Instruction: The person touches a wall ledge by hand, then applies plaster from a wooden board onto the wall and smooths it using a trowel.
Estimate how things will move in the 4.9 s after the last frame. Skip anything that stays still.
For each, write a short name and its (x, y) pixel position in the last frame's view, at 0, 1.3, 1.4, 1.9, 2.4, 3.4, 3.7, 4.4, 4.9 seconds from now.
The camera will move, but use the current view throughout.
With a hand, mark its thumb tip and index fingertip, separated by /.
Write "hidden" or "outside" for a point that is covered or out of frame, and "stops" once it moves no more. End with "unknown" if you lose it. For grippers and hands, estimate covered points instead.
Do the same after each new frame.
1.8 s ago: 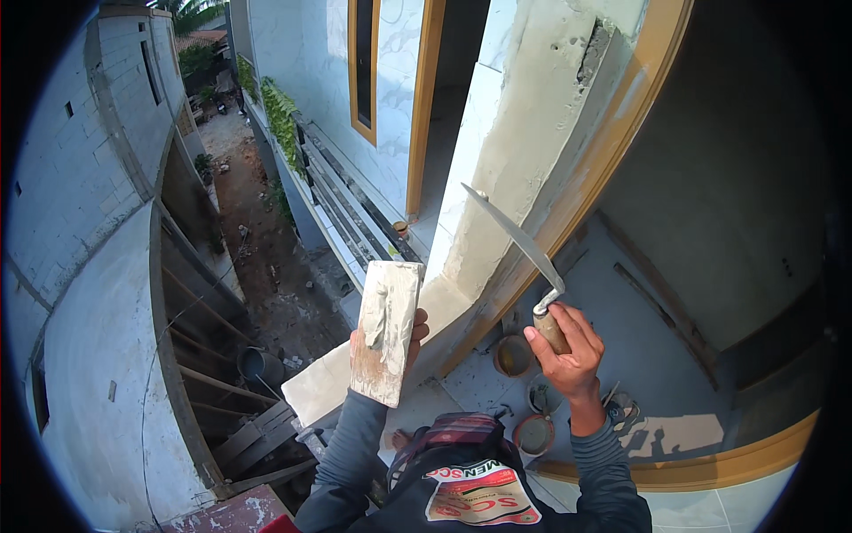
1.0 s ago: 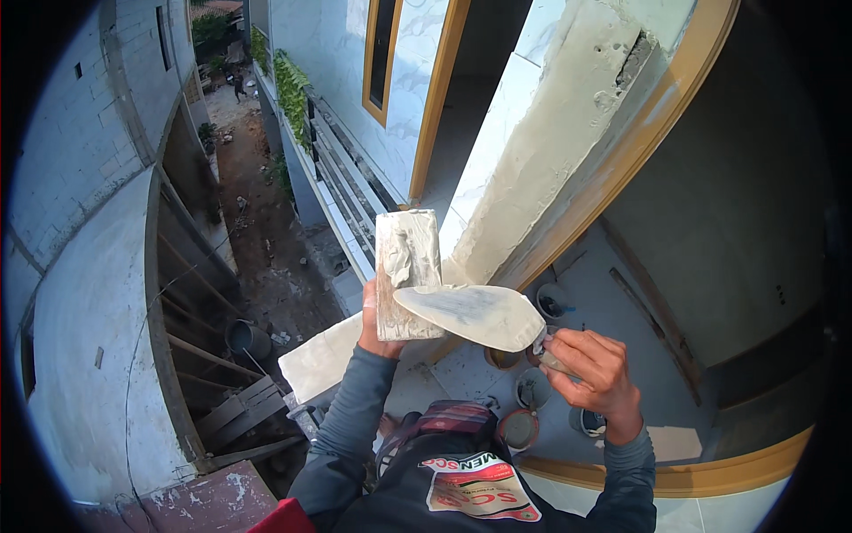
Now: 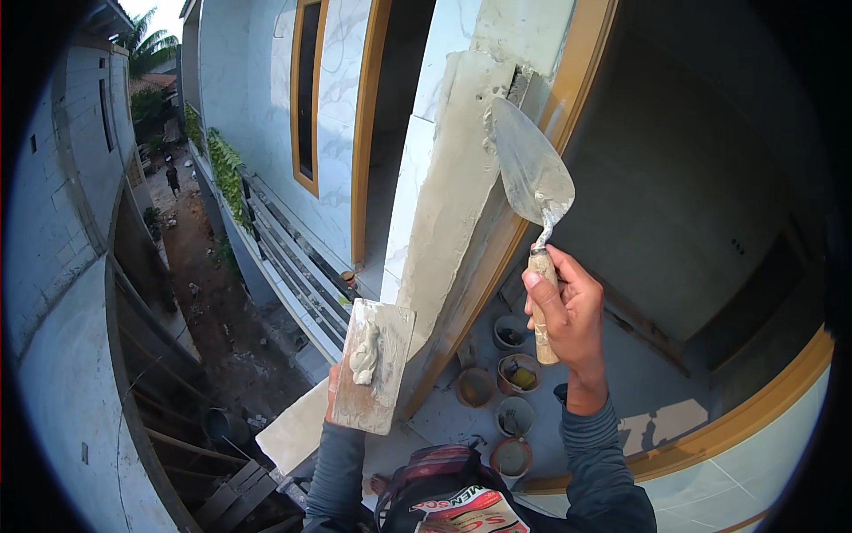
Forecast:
pointed steel trowel with wooden handle: (539, 193) (532, 199) (557, 132) (545, 204) (541, 191) (562, 153) (579, 109) (548, 167) (468, 335)
rectangular wooden plaster board: (371, 366) (344, 389) (344, 388) (346, 388) (343, 389) hidden hidden (343, 395) (355, 404)
left hand: (341, 355)/(367, 333) (321, 372)/(333, 355) stops
right hand: (528, 275)/(532, 250) (574, 249)/(577, 262) (601, 201)/(596, 211) (591, 259)/(578, 257) (582, 256)/(572, 259) (589, 237)/(580, 232) (611, 189)/(592, 186) (585, 241)/(569, 232) (495, 397)/(486, 375)

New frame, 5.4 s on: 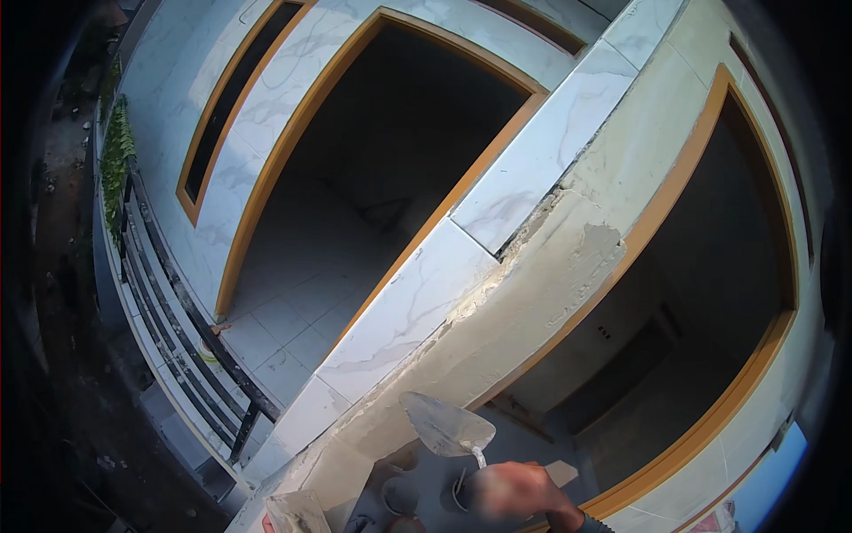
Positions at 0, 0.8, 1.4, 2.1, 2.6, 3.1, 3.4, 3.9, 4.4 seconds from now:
pointed steel trowel with wooden handle: (461, 433) (566, 342) (606, 328) (438, 509) (441, 495) (471, 477) (527, 410) (584, 338) (620, 302)
rectangular wooden plaster board: (298, 518) (267, 489) (266, 507) (311, 485) (367, 509) (337, 496) (322, 495) (287, 509) (272, 516)
left hand: (265, 489)/(288, 473) (253, 465)/(273, 451) (252, 479)/(272, 460) (274, 490)/(296, 461) (334, 508)/(341, 471) (299, 494)/(323, 469) (288, 491)/(309, 464) (268, 503)/(277, 472) (249, 504)/(262, 476)
right hand: (492, 498)/(482, 475) (584, 414)/(565, 396) (616, 412)/(599, 389) (492, 515)/(491, 502) (477, 502)/(486, 493) (502, 492)/(518, 479) (532, 462)/(551, 439) (581, 402)/(559, 393) (616, 364)/(594, 367)

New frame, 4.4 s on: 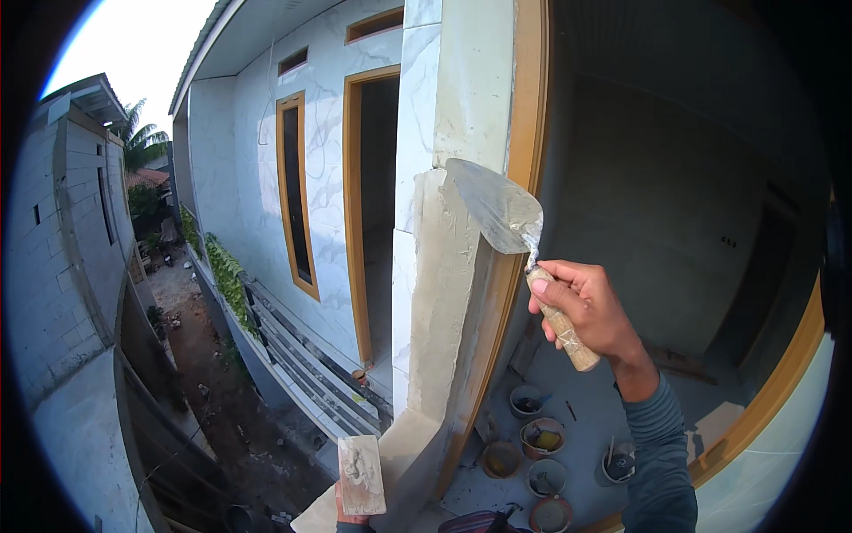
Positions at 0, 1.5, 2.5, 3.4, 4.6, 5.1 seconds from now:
pointed steel trowel with wooden handle: (515, 224) (486, 317) (520, 258) (475, 390) (495, 341) (458, 413)
left hand: (342, 463)/(356, 444) (347, 477)/(364, 461) unknown
right hand: (538, 283)/(526, 293) (528, 345)/(519, 354) (564, 318)/(544, 320) (496, 423)/(493, 427) (514, 399)/(517, 382) (477, 435)/(472, 442)

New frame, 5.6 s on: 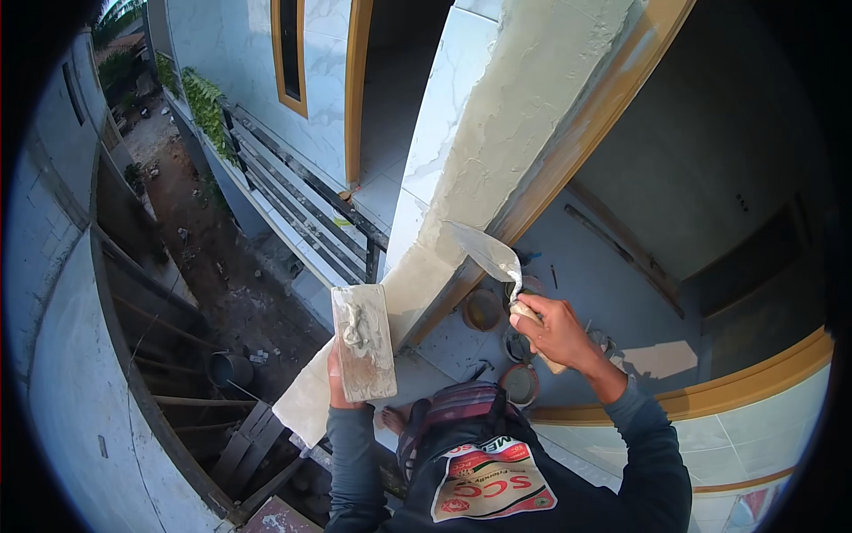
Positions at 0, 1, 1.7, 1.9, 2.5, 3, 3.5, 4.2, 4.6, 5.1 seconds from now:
pointed steel trowel with wooden handle: (498, 263) (511, 225) (520, 228) (504, 251) (537, 205) (565, 186) (488, 275) (581, 165) (466, 288) (486, 318)
rectangular wooden plaster board: (363, 342) (369, 340) (368, 341) (367, 341) (365, 343) (360, 344) (360, 342) (355, 341) (414, 327) (328, 336)
left hand: (332, 340)/(352, 319) (337, 334)/(357, 316) (336, 334)/(355, 317) (335, 336)/(354, 317) (329, 343)/(351, 323) (327, 345)/(347, 322) (328, 343)/(347, 322) (324, 340)/(344, 318) (419, 318)/(419, 291) (312, 324)/(335, 299)
right hand: (515, 312)/(513, 299) (535, 297)/(518, 284) (538, 304)/(525, 283) (521, 303)/(513, 296) (557, 275)/(544, 258) (574, 272)/(574, 244) (502, 327)/(500, 323) (581, 259)/(582, 232) (540, 317)/(501, 336) (510, 362)/(499, 359)

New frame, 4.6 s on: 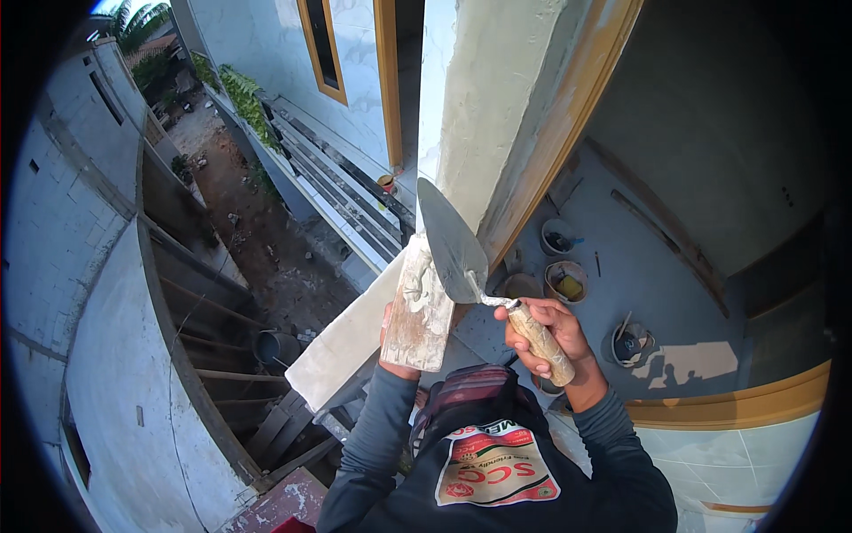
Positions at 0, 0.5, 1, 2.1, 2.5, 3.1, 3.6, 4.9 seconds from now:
pointed steel trowel with wooden handle: (463, 266) (501, 301) (459, 301) (505, 213) (542, 204) (585, 135) (536, 185) (555, 147)
rectangular wooden plaster board: (421, 304) (337, 309) (319, 348) (356, 338) (354, 337) (361, 332) (368, 331) (371, 330)
left hand: (425, 296)/(428, 270) (323, 297)/(346, 275) (307, 338)/(323, 315) (337, 330)/(356, 305) (333, 343)/(349, 308) (333, 337)/(353, 309) (340, 336)/(355, 311) (340, 335)/(357, 312)
right hand: (539, 301)/(498, 317) (522, 348)/(513, 344) (477, 324)/(461, 343) (543, 287)/(495, 282) (550, 280)/(555, 254) (604, 245)/(606, 222) (550, 265)/(558, 244) (577, 236)/(575, 222)

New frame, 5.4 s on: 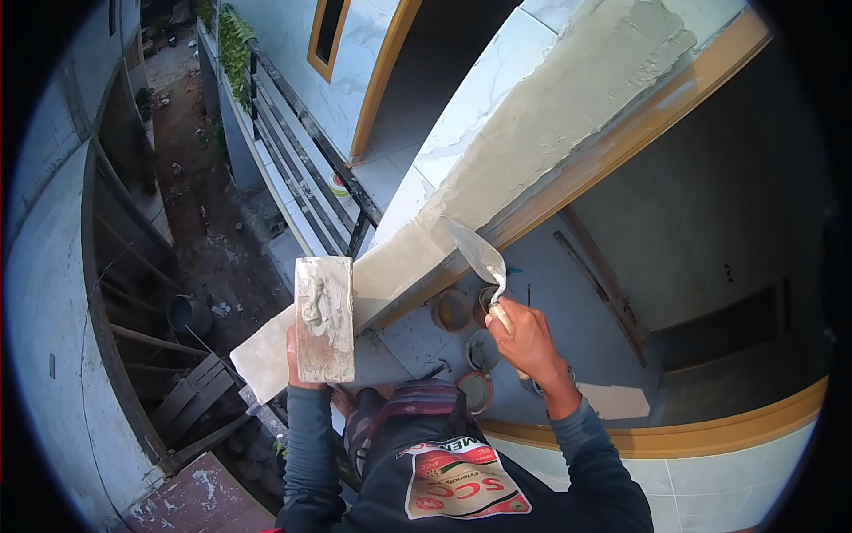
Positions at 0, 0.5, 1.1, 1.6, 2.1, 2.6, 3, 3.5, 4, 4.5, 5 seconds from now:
pointed steel trowel with wooden handle: (486, 263) (600, 183) (603, 187) (648, 155) (499, 248) (545, 209) (517, 224) (511, 212) (519, 225) (505, 249) (531, 219)
right hand: (491, 318)/(497, 303) (600, 264)/(591, 244) (597, 278)/(595, 259) (645, 245)/(638, 227) (505, 304)/(507, 302) (547, 282)/(551, 273) (521, 280)/(514, 286) (521, 273)/(508, 280) (528, 294)/(515, 283) (506, 306)/(511, 290) (537, 288)/(526, 281)

